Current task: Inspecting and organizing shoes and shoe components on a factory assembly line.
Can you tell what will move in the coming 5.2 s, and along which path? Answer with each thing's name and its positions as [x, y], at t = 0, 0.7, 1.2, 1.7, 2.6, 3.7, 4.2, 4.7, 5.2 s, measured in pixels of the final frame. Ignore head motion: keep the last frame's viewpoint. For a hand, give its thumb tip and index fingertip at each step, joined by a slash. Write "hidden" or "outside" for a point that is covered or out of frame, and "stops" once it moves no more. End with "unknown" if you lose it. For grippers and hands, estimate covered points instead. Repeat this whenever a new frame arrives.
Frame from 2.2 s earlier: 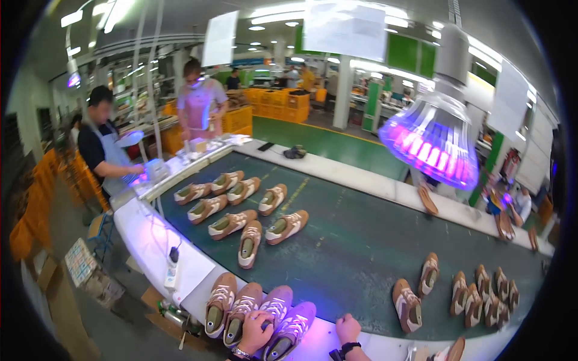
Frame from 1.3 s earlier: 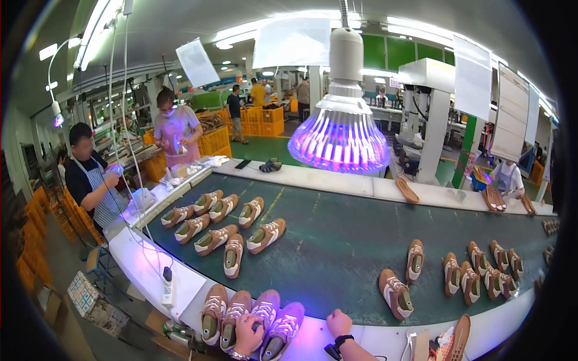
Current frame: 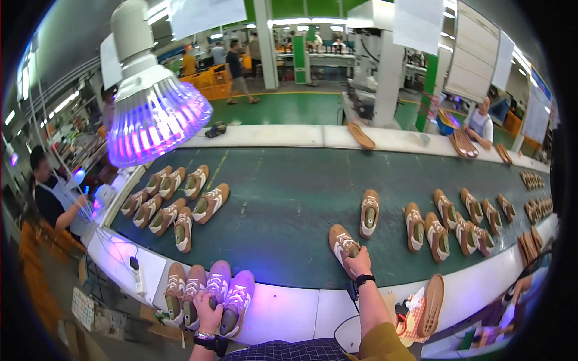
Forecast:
brown sneaker with white laces: [345, 250] [311, 272] [269, 292] [274, 286] [260, 301] [245, 296] [261, 303] [264, 306] [266, 306]
brown sneaker with white laces: [369, 213] [369, 213] [369, 213] [365, 207] [336, 271] [298, 286] [302, 289] [300, 291] [303, 295]
left hand: [218, 305]/[212, 296] [263, 314]/[256, 300] [273, 316]/[260, 300] [280, 319]/[257, 302] [254, 322]/[256, 302] [262, 327]/[241, 295] [274, 325]/[254, 288] [261, 311]/[265, 294] [260, 312]/[271, 296]
right hand: [346, 256]/[360, 249] [317, 278]/[317, 275] [345, 241]/[359, 237] [357, 222]/[373, 218] [358, 295]/[344, 273] [315, 322]/[318, 278] [315, 322]/[325, 279] [320, 320]/[318, 283] [328, 310]/[318, 289]

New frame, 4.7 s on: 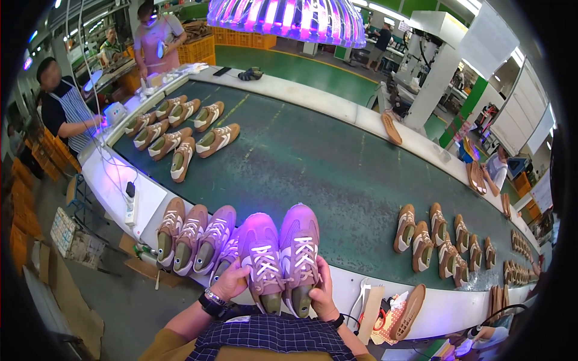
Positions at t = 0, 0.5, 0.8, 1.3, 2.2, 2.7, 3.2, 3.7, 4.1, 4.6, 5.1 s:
brown sneaker with white laces: [262, 264] [263, 265] [265, 264] [262, 261] [247, 267] [247, 268] [253, 264] [257, 280] [248, 288] [266, 332] [287, 334]
brown sneaker with white laces: [300, 258] [301, 262] [304, 266] [297, 260] [299, 255] [315, 243] [321, 258] [330, 276] [330, 287] stops
left hand: [250, 267]/[257, 250] [250, 268]/[263, 254] [253, 268]/[265, 250] [247, 254]/[260, 248] [239, 266]/[251, 264] [238, 265]/[253, 266] [248, 263]/[259, 264] [249, 277]/[253, 265] [234, 280]/[248, 268] [248, 294]/[264, 312] [268, 330]/[290, 334]
right hand: [309, 293]/[314, 254] [319, 285]/[312, 260] [320, 288]/[313, 262] [317, 281]/[305, 270] [321, 258]/[311, 259] [336, 256]/[328, 255] [341, 282]/[339, 271] [323, 299]/[344, 290] [252, 318]/[280, 300] [297, 348]/[306, 336] [378, 325]/[378, 322]

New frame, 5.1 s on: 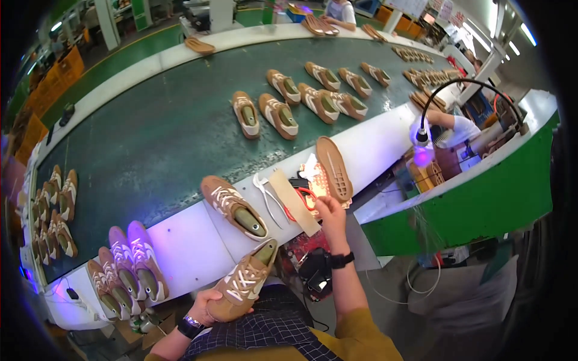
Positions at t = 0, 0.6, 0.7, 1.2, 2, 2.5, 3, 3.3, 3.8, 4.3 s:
brown sneaker with white laces: [242, 282] [251, 289] [254, 290] [277, 283] [298, 266] [293, 262] [296, 262] [297, 261] [300, 261] [302, 258]
flat beige strip: [294, 202] [289, 199] [290, 202] [347, 247] [320, 250] [310, 246] [314, 253] [317, 250] [315, 246] [316, 255]
left hand: [221, 295]/[248, 280] [229, 303]/[248, 279] [233, 302]/[251, 280] [268, 286]/[277, 276] [293, 260]/[300, 262] [294, 256]/[294, 250] [297, 262]/[294, 253] [297, 261]/[293, 251] [299, 257]/[295, 249] [298, 262]/[294, 252]
right hand: [317, 204]/[316, 202] [298, 208]/[304, 203] [297, 207]/[304, 203] [351, 249]/[340, 237] [311, 252]/[319, 250] [301, 247]/[311, 247] [305, 253]/[315, 253] stops

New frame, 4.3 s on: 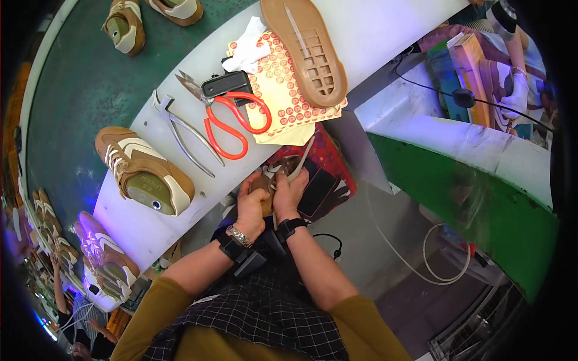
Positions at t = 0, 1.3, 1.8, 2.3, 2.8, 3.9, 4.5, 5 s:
brown sneaker with white laces: [271, 183] [285, 178] [274, 180] [277, 177] [272, 203] [161, 277] [142, 264] [122, 262]
flat beige strip: [297, 169] [312, 166] [306, 157] [312, 155] hidden hidden hidden hidden
left hand: [265, 194]/[261, 174] [284, 187]/[278, 167] [274, 181]/[267, 162] [285, 179]/[286, 177] [279, 218]/[282, 206] [166, 294]/[161, 269] [146, 279]/[136, 253] [132, 277]/[120, 252]
right hand: [281, 173]/[298, 168] [297, 167]/[307, 167] [289, 164]/[298, 165] [293, 158]/[294, 159] [298, 177]/[293, 180] [232, 221]/[271, 188] [194, 111]/[220, 70] [211, 82]/[228, 58]

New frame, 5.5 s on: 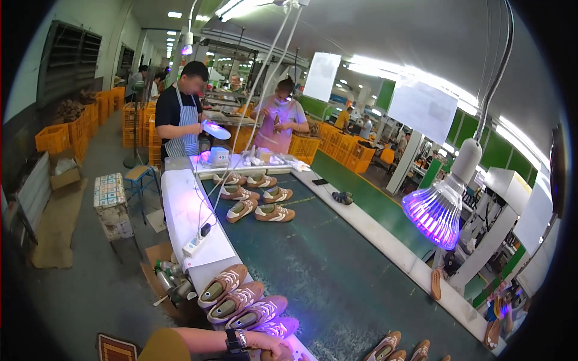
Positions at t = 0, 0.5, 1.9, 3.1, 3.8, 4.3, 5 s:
brown sneaker with white laces: [278, 355] [289, 354] [291, 355] [295, 357] [294, 344] [277, 343] [272, 342]
brown sneaker with white laces: outside outside outside outside outside outside [311, 360]
left hand: [273, 359]/[290, 357] [290, 355]/[296, 354] [285, 343]/[295, 344] [290, 359]/[292, 344] [277, 360]/[291, 337] [259, 342]/[271, 342] [251, 342]/[266, 337]
right hand: outside/[304, 356] outside [291, 358]/[296, 353] [305, 358]/[298, 357] outside/[329, 355] outside outside

